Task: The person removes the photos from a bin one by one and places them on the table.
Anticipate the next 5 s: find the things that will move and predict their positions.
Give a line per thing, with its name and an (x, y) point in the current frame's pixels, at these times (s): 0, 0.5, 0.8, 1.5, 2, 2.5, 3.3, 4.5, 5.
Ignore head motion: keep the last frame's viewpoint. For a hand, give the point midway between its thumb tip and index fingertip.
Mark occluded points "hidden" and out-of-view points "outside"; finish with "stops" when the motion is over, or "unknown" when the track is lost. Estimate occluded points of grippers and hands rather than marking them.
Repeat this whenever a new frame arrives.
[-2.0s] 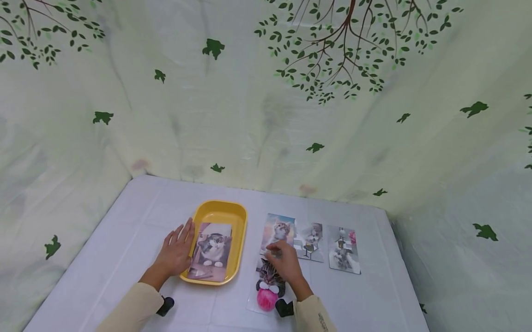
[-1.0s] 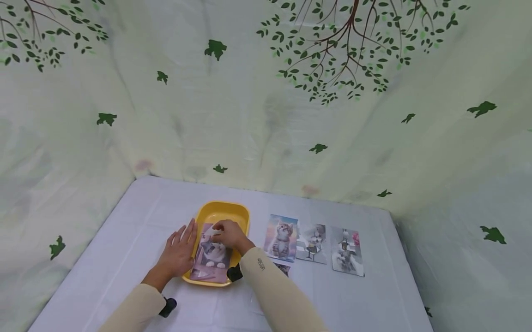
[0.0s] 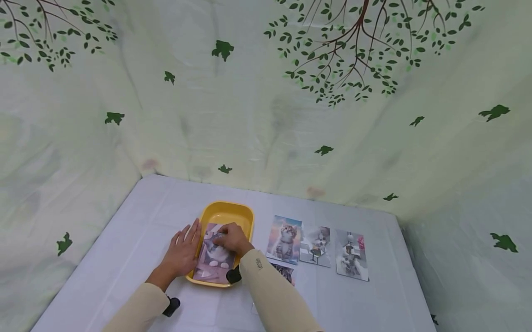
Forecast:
gray and white kitten photo: (216, 254) (216, 252) (221, 242) (275, 234) (313, 272) (317, 293) stops
right hand: (207, 239) (208, 235) (215, 222) (267, 212) (304, 251) (307, 270) (302, 266) (218, 224) (215, 226)

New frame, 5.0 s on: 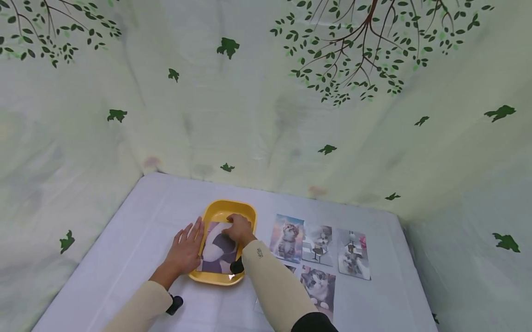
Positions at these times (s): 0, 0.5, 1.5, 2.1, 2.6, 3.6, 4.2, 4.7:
black and white round plush photo: (219, 248) (217, 251) (223, 244) (250, 229) (307, 249) (359, 310) (358, 312) (355, 309)
right hand: (217, 224) (213, 227) (222, 220) (254, 205) (310, 225) (348, 281) (341, 270) (270, 233)

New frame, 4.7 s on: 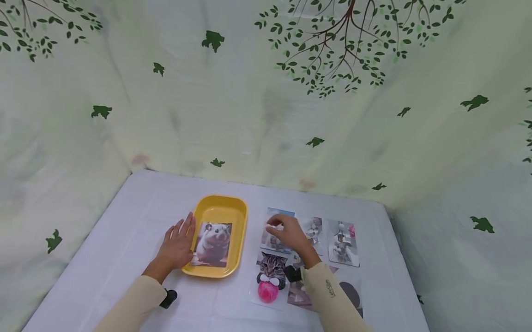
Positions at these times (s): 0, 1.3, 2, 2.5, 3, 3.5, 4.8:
white hamster photo: (212, 244) (208, 249) (208, 252) (208, 252) (217, 236) (230, 223) (371, 263)
right hand: (260, 226) (205, 226) (200, 232) (199, 233) (208, 218) (227, 203) (367, 243)

